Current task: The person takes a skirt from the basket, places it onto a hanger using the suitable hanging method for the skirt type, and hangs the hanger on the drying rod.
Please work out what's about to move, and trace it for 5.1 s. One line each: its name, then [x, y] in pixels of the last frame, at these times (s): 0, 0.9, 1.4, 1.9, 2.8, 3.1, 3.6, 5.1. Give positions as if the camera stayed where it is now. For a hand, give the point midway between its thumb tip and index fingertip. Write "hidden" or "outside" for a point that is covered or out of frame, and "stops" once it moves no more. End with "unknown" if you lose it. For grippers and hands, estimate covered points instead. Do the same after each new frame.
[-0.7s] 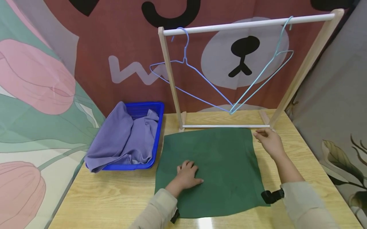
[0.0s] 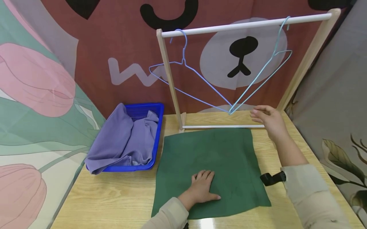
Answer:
light teal wire hanger: [267, 71] [267, 71] [267, 71] [266, 72] [266, 69] [269, 66] [273, 68] [268, 130]
left hand: [220, 185] [232, 194] [243, 202] [244, 201] [237, 192] [237, 191] [236, 188] [233, 180]
right hand: [256, 109] [252, 91] [251, 87] [253, 81] [259, 75] [262, 73] [269, 81] [271, 145]

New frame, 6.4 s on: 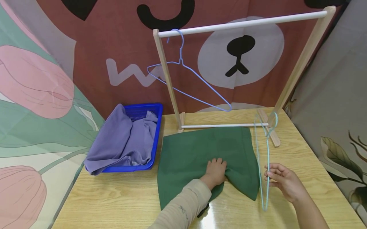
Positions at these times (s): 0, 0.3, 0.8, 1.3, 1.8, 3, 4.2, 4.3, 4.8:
light teal wire hanger: [265, 156] [266, 159] [265, 162] [265, 164] [264, 164] [262, 164] [255, 165] stops
left hand: [228, 171] [227, 171] [225, 170] [224, 167] [220, 164] [211, 155] [214, 153] [216, 154] [221, 160]
right hand: [269, 171] [269, 175] [268, 178] [268, 181] [268, 181] [267, 181] [257, 183] [256, 183] [254, 183]

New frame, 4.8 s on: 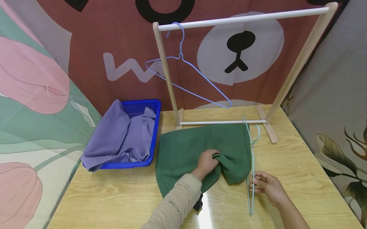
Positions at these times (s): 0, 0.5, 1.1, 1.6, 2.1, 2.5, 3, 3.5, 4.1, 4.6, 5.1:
green skirt: [202, 157] [203, 158] [204, 160] [205, 162] [205, 163] [205, 164] [205, 170] stops
light teal wire hanger: [251, 161] [251, 160] [250, 161] [250, 161] [243, 163] [241, 164] [239, 164] [236, 166] [232, 167] stops
left hand: [220, 156] [227, 160] [230, 166] [232, 174] [233, 174] [232, 178] [231, 178] [229, 164] [230, 154] stops
right hand: [252, 179] [252, 179] [250, 179] [249, 180] [246, 182] [242, 182] [241, 182] [240, 183] [236, 185] [236, 185] [257, 171]

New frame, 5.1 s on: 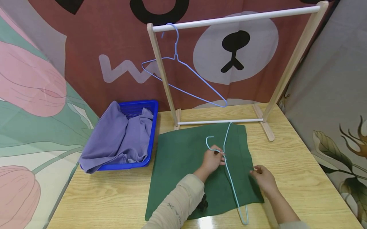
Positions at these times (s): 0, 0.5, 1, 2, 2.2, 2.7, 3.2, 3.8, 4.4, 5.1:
light teal wire hanger: [228, 167] [228, 168] [225, 168] [214, 167] [212, 166] [205, 166] [201, 166] [197, 166] [195, 163] [194, 160]
left hand: [225, 153] [225, 154] [222, 153] [212, 152] [209, 153] [204, 153] [200, 152] [196, 151] [194, 149] [193, 144]
right hand: [254, 169] [250, 164] [247, 162] [248, 160] [248, 161] [249, 162] [249, 162] [251, 166] [252, 170] [251, 172]

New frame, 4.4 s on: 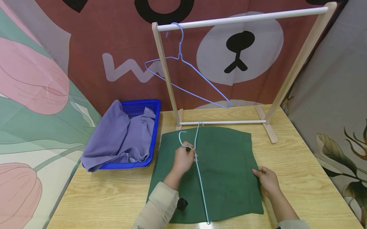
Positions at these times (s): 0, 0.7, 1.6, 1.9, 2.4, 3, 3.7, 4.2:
light teal wire hanger: [197, 164] [197, 160] [197, 156] [198, 154] [200, 151] [201, 150] [204, 150] [207, 152]
left hand: [196, 149] [196, 145] [196, 140] [197, 138] [199, 136] [200, 134] stops
right hand: [255, 172] [254, 174] [251, 176] [247, 176] [231, 179] [218, 180] [211, 186] [215, 188]

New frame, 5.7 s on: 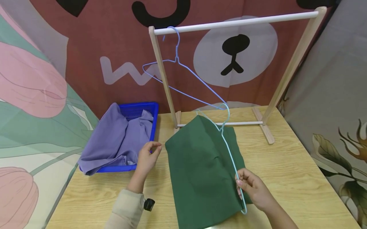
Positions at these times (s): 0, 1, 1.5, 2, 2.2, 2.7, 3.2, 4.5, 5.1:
green skirt: [205, 173] [222, 163] [225, 159] [228, 156] [230, 153] [239, 144] [244, 135] [254, 116] [258, 110]
light teal wire hanger: [224, 147] [242, 140] [247, 135] [249, 130] [252, 126] [260, 117] [266, 107] [281, 85] [286, 77]
left hand: [162, 147] [148, 147] [143, 151] [146, 154] [144, 155] [143, 155] [144, 155] [135, 147] [131, 142]
right hand: [239, 182] [253, 173] [257, 168] [259, 164] [261, 161] [266, 152] [271, 143] [281, 116] [283, 106]

